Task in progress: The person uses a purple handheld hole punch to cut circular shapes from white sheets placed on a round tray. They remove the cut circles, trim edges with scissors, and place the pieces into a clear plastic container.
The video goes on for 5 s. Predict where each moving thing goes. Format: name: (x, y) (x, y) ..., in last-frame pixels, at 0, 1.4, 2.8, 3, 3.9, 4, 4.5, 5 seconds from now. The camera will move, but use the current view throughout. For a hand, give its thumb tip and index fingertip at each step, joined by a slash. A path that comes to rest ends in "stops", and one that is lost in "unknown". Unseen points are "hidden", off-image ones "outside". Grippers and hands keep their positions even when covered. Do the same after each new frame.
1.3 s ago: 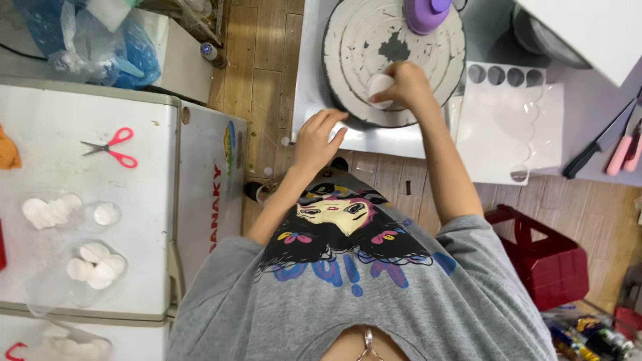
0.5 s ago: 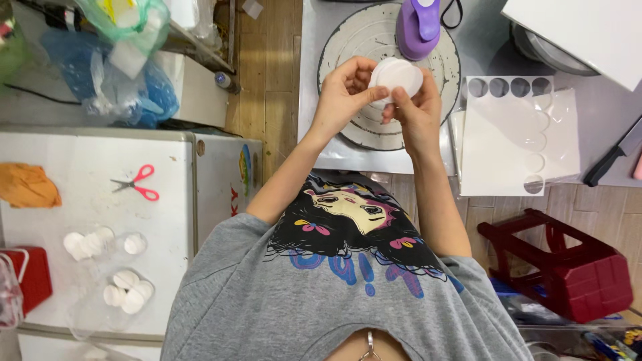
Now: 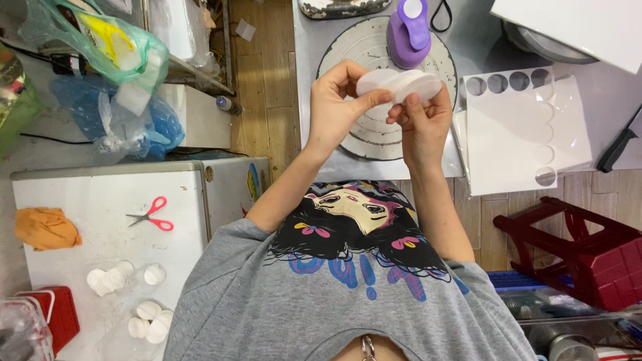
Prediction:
stack of white paper circles: (398, 85) (382, 42) (399, 49) (399, 53) (391, 45) (394, 49) (371, 37) (373, 43)
left hand: (389, 94)/(378, 83) (376, 45)/(342, 37) (378, 53)/(381, 36) (383, 56)/(385, 45) (371, 46)/(378, 34) (383, 57)/(384, 40) (358, 37)/(360, 27) (367, 47)/(366, 35)
right hand: (414, 92)/(414, 84) (432, 63)/(431, 55) (422, 65)/(427, 56) (420, 67)/(422, 57) (425, 67)/(427, 62) (416, 69)/(419, 67) (422, 68)/(432, 62) (424, 66)/(435, 64)

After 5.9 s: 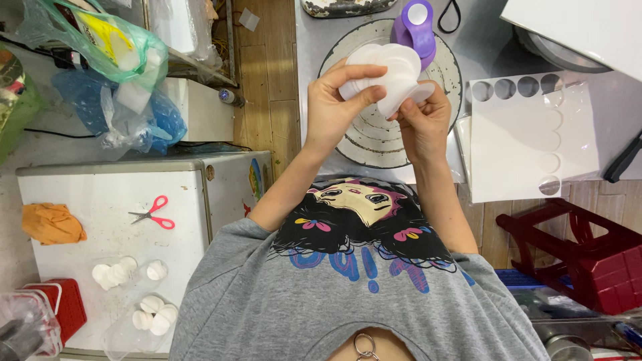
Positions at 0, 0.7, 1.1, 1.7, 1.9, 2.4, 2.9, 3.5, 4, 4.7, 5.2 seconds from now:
stack of white paper circles: (388, 77) (376, 65) (390, 72) (372, 67) (372, 70) (393, 86) (400, 96) (395, 117) (398, 132) (398, 126) (402, 128)
left hand: (385, 93)/(382, 70) (364, 76)/(352, 53) (376, 83)/(357, 38) (355, 65)/(366, 52) (362, 70)/(365, 48) (385, 85)/(385, 56) (395, 108)/(384, 103) (395, 138)/(376, 126) (395, 157)/(379, 142) (395, 150)/(383, 132) (401, 157)/(388, 127)
right hand: (408, 99)/(408, 92) (415, 87)/(420, 78) (415, 80)/(416, 64) (438, 82)/(438, 65) (438, 87)/(441, 61) (415, 89)/(411, 66) (441, 93)/(397, 62) (393, 135)/(405, 107) (392, 152)/(404, 138) (454, 116)/(410, 130) (428, 119)/(390, 114)

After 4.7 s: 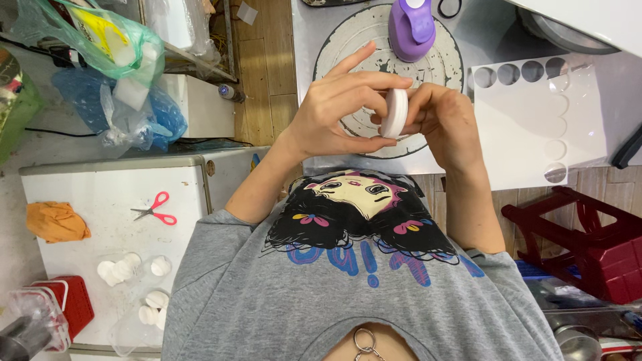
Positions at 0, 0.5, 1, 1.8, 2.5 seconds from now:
stack of white paper circles: (395, 112) (400, 114) (398, 117) (403, 109) (402, 126)
left hand: (393, 138)/(379, 119) (399, 145)/(385, 113) (394, 143)/(381, 111) (387, 114)/(390, 104) (401, 135)/(403, 120)
right hand: (454, 100)/(409, 117) (426, 103)/(388, 101) (423, 110)/(420, 105) (424, 127)/(429, 91) (440, 114)/(418, 89)

